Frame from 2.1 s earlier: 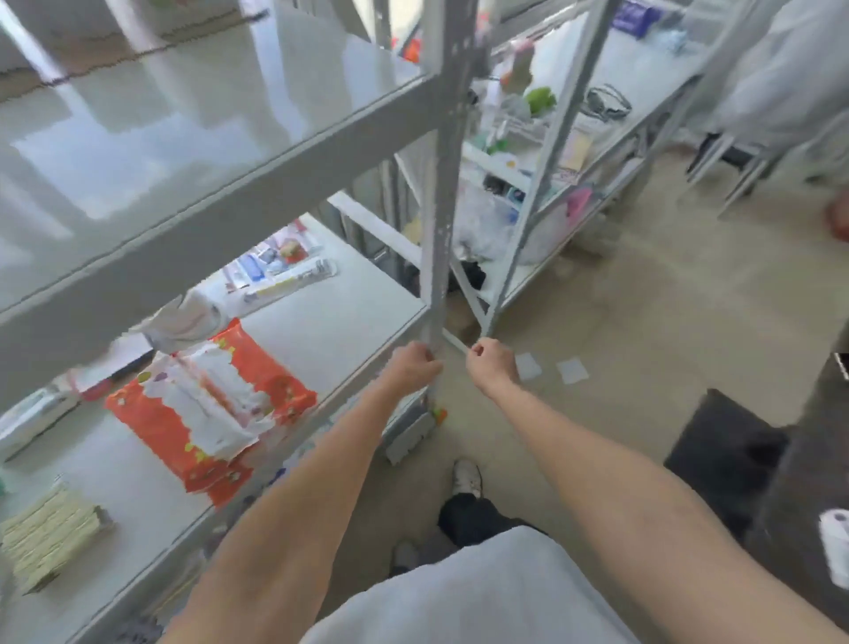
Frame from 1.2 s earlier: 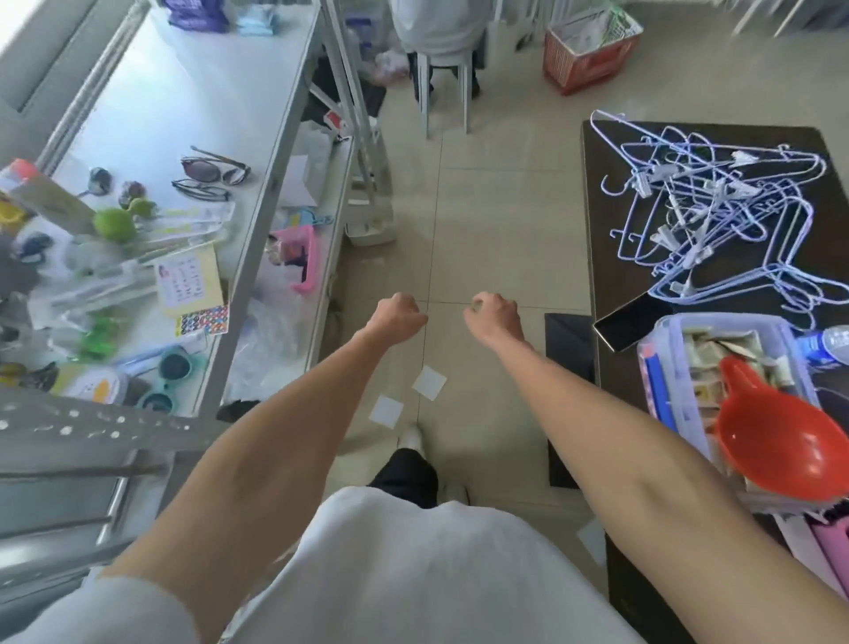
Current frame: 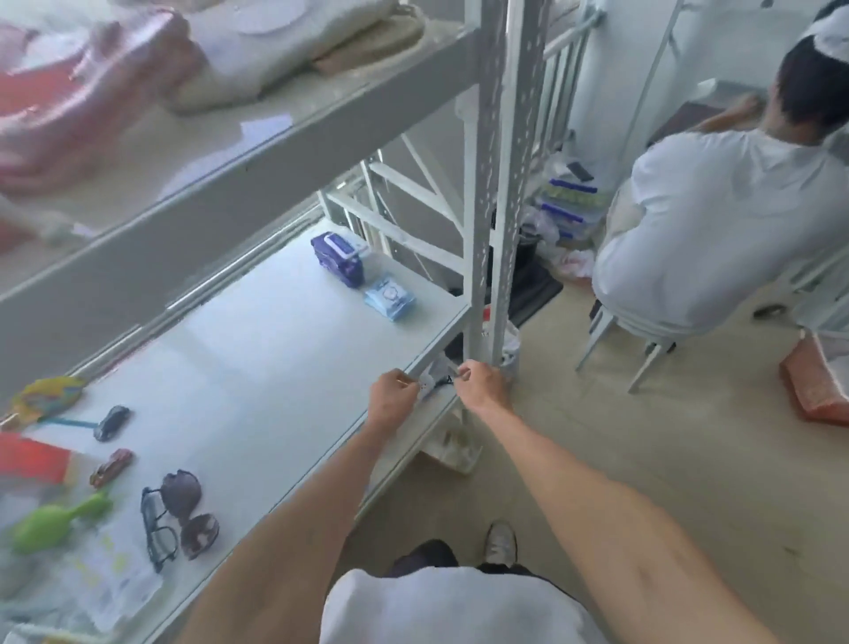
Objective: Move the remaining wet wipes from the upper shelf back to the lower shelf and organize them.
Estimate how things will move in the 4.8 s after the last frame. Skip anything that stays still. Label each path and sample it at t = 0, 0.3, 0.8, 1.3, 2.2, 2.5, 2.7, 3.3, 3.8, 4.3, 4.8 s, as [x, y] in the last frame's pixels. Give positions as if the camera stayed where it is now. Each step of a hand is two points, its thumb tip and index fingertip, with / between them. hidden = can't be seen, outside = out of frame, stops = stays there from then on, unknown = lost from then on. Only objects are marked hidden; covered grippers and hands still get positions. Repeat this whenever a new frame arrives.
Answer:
small light blue wet wipe packs: [389, 297] [389, 297] [384, 298] [267, 497] outside outside hidden outside outside outside outside
left hand: [413, 391]/[417, 393] [383, 327]/[385, 340] [398, 304]/[391, 316] [277, 502]/[285, 495] outside outside unknown
right hand: [458, 381]/[456, 377] [437, 324]/[433, 323] [397, 292]/[401, 300] [274, 499]/[277, 499] outside unknown

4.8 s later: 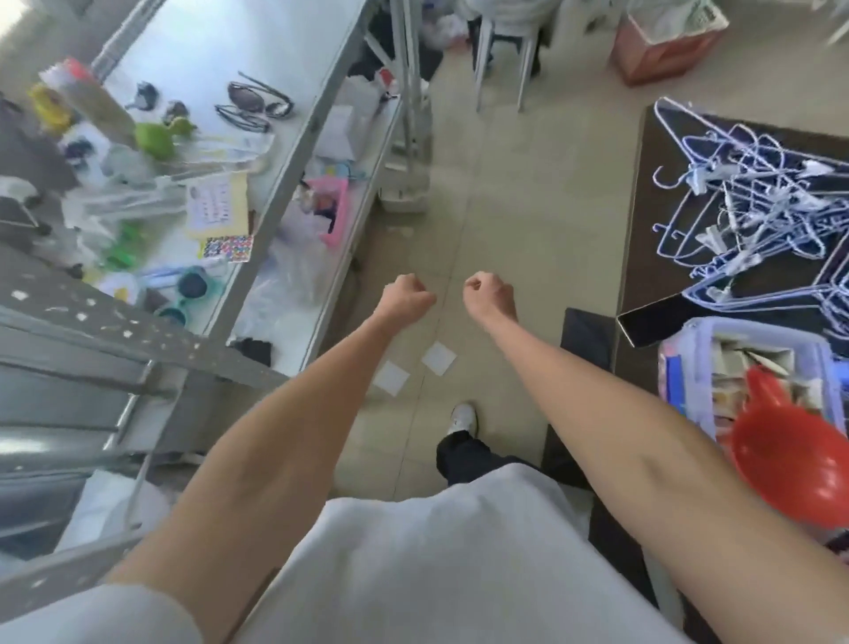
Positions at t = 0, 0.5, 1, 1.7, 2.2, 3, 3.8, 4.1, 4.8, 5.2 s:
purple and white wet wipe pack: outside outside outside outside outside [360, 58] [437, 411] [398, 547] outside outside
left hand: [428, 298]/[429, 302] [463, 154]/[465, 159] [435, 43]/[435, 50] outside outside [363, 34]/[357, 42] [436, 412]/[421, 404] [384, 560]/[376, 544] outside outside
right hand: [474, 291]/[463, 294] [511, 145]/[503, 150] [468, 24]/[460, 32] outside outside [360, 29]/[364, 67] [415, 420]/[446, 426] [363, 575]/[407, 565] outside outside

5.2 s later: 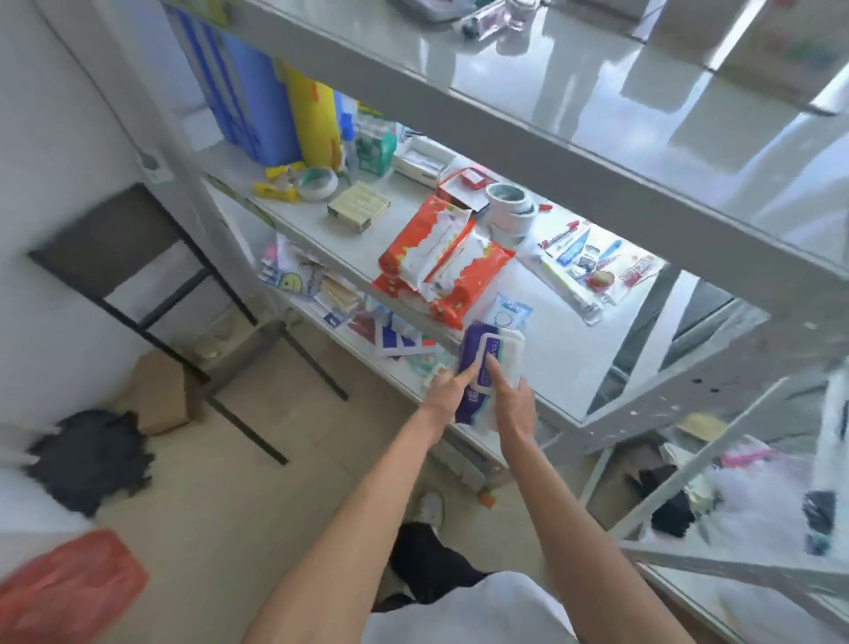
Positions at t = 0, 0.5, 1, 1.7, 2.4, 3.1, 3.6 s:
purple and white wet wipe pack: [488, 372] [572, 338] [570, 342] [571, 343] [569, 342] [564, 337] [559, 340]
left hand: [478, 368]/[484, 366] [564, 336]/[559, 351] [517, 324]/[530, 312] [483, 330]/[492, 333] [498, 332]/[500, 329] [482, 319]/[483, 306] [431, 281]/[429, 251]
right hand: [486, 355]/[486, 367] [582, 331]/[580, 350] [573, 327]/[613, 335] [555, 332]/[614, 338] [538, 341]/[605, 335] [550, 314]/[591, 314] [469, 319]/[496, 295]

